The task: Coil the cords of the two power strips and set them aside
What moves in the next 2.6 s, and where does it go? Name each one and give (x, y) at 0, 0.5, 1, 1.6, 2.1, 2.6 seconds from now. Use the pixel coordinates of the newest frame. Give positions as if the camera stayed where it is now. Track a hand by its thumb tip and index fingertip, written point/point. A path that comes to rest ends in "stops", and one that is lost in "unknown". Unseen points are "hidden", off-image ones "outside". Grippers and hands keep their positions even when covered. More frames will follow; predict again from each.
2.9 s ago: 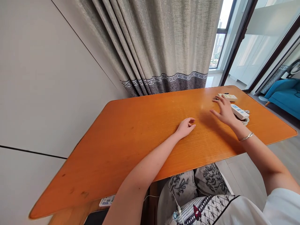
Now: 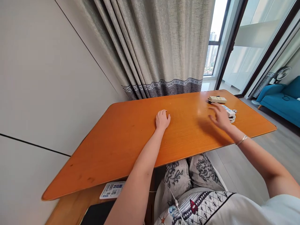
white power strip with white cord: (229, 112) (225, 110) (220, 112) (196, 116) (204, 111) (214, 109)
left hand: (168, 115)/(167, 111) (171, 118)/(171, 113) (179, 120)/(179, 115) (193, 133)/(195, 128) (194, 131)/(191, 128) (179, 118)/(179, 120)
right hand: (208, 115)/(208, 109) (222, 116)/(229, 112) (218, 117)/(224, 115) (197, 122)/(200, 121) (200, 119)/(204, 115) (209, 115)/(212, 115)

